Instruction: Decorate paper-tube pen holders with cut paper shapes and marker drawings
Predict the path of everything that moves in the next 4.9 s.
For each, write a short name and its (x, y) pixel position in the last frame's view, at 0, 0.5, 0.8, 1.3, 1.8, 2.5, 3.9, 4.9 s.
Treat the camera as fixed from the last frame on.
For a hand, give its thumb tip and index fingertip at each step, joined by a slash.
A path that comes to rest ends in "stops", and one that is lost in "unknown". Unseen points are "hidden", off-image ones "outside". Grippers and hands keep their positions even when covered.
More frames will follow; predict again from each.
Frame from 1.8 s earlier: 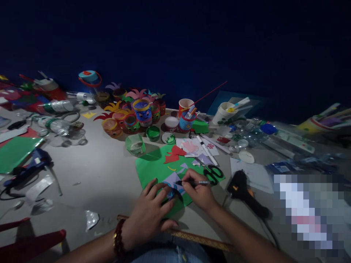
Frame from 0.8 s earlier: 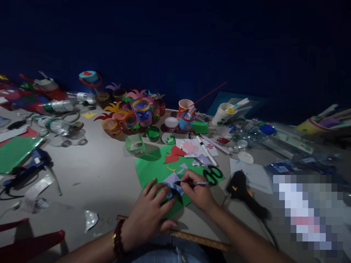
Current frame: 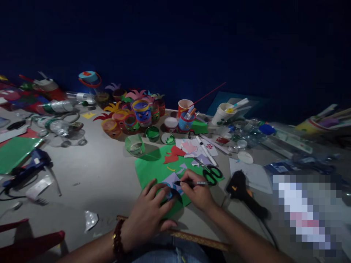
black marker pen: (192, 183) (192, 183) (192, 183) (195, 183) (204, 166) (201, 205) (202, 193) (199, 194)
left hand: (178, 229)/(178, 199) (178, 230)/(178, 199) (178, 230)/(178, 199) (178, 229)/(178, 199) (177, 226)/(179, 199) (176, 226)/(178, 199) (169, 227)/(174, 200) (170, 226)/(174, 200)
right hand: (182, 182)/(184, 186) (183, 182)/(184, 186) (183, 182)/(185, 186) (185, 182)/(187, 186) (192, 164)/(192, 164) (188, 195)/(181, 186) (189, 196)/(185, 198) (187, 197)/(182, 198)

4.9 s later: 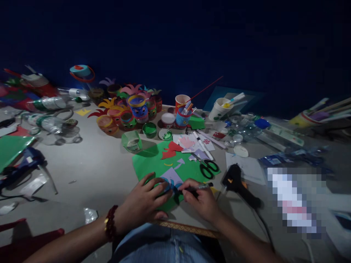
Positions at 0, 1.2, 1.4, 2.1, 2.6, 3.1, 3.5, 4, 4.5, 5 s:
black marker pen: (196, 188) (197, 185) (197, 185) (199, 185) (200, 184) (201, 184) (202, 184) (210, 184) (224, 170) (196, 215)
left hand: (168, 218)/(172, 194) (168, 221)/(173, 195) (168, 223)/(172, 196) (165, 227)/(173, 196) (164, 223)/(171, 197) (161, 217)/(170, 197) (162, 215)/(171, 196) (162, 216)/(172, 196) (164, 226)/(172, 195) (164, 234)/(172, 195)
right hand: (185, 191)/(180, 192) (186, 188)/(182, 190) (187, 187)/(182, 189) (188, 185)/(184, 188) (190, 184)/(186, 188) (192, 184)/(187, 188) (193, 184)/(188, 188) (198, 182)/(194, 184) (221, 166)/(214, 165) (184, 198)/(174, 188)

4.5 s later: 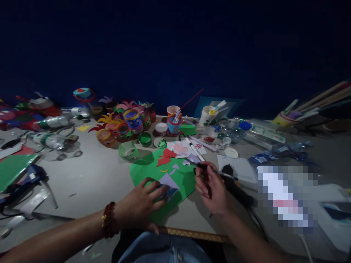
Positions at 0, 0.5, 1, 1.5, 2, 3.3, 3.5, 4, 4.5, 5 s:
black marker pen: (211, 170) (189, 216) (183, 214) (182, 215) (194, 202) (175, 193) stops
left hand: (161, 232)/(167, 200) (160, 239)/(167, 200) (148, 200)/(150, 192) (157, 190)/(163, 191) (157, 188)/(162, 192) (158, 185)/(161, 187) stops
right hand: (208, 166)/(203, 166) (178, 200)/(168, 192) (175, 200)/(167, 196) (174, 200)/(167, 197) (177, 195)/(170, 190) (164, 190)/(163, 190) (162, 189)/(161, 189) stops

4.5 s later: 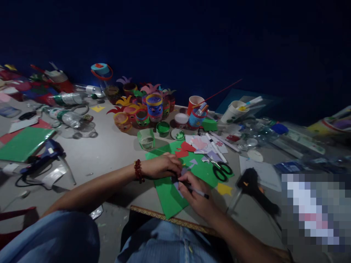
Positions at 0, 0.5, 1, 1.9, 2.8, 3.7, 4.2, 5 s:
black marker pen: (193, 189) (194, 190) (197, 190) (203, 193) (211, 195) hidden outside (291, 159)
left hand: (178, 176)/(178, 180) (179, 177)/(179, 180) (179, 176)/(179, 180) (180, 177)/(179, 181) (179, 177)/(180, 181) (184, 182)/(183, 184) (182, 185)/(185, 186) (182, 181)/(183, 181)
right hand: (181, 183)/(179, 182) (181, 184)/(180, 183) (183, 183)/(181, 184) (187, 186)/(186, 191) (189, 189)/(189, 194) (247, 194)/(241, 187) (263, 186)/(244, 168) (249, 167)/(231, 156)

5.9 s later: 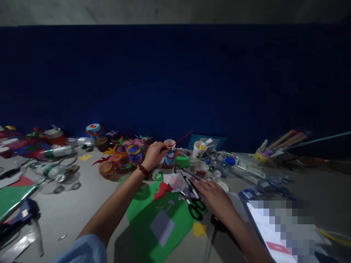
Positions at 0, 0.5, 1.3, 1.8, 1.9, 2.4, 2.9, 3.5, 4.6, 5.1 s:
lavender paper square: (162, 227) (162, 227) (162, 227) (176, 217) (178, 216) (172, 207) (168, 204) (164, 200) (164, 202) (164, 203)
black-handled scissors: (195, 207) (195, 207) (195, 207) (195, 207) (195, 207) (194, 206) (196, 202) (203, 206) hidden (182, 223)
left hand: (167, 150)/(167, 150) (168, 150)/(169, 147) (161, 211)/(164, 212) (170, 201)/(169, 199) (172, 199)/(172, 198) (174, 206)/(175, 201) (169, 203)/(170, 198) (164, 198)/(165, 193) (168, 196)/(168, 195) (169, 198)/(170, 196)
right hand: (205, 192)/(194, 184) (202, 207)/(191, 197) (180, 224)/(174, 217) (182, 216)/(179, 207) (184, 214)/(181, 206) (201, 206)/(199, 202) (201, 207)/(199, 203) (206, 211)/(207, 209) unknown

